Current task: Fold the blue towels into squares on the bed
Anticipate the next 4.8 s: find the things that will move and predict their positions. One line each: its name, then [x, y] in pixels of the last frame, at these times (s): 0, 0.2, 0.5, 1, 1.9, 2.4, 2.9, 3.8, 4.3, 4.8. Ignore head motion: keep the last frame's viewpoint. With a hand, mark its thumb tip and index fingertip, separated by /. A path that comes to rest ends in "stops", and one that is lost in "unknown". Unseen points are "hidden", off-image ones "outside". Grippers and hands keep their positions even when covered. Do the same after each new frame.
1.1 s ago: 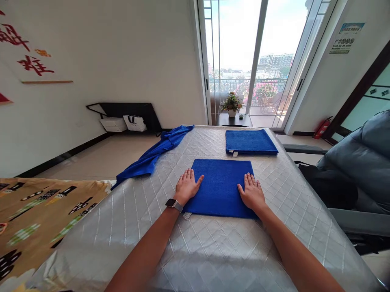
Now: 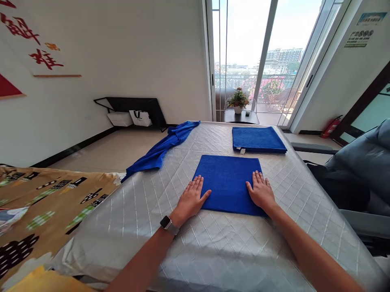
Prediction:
left hand: [210, 193]/[204, 178] [209, 193]/[203, 179] [209, 194]/[203, 180] [232, 206]/[231, 187] [214, 179]/[210, 167] [208, 173]/[201, 164] [207, 173]/[201, 164] [231, 171]/[225, 162] [209, 167]/[201, 161] [208, 167]/[201, 160]
right hand: [248, 183]/[254, 173] [247, 197]/[253, 183] stops

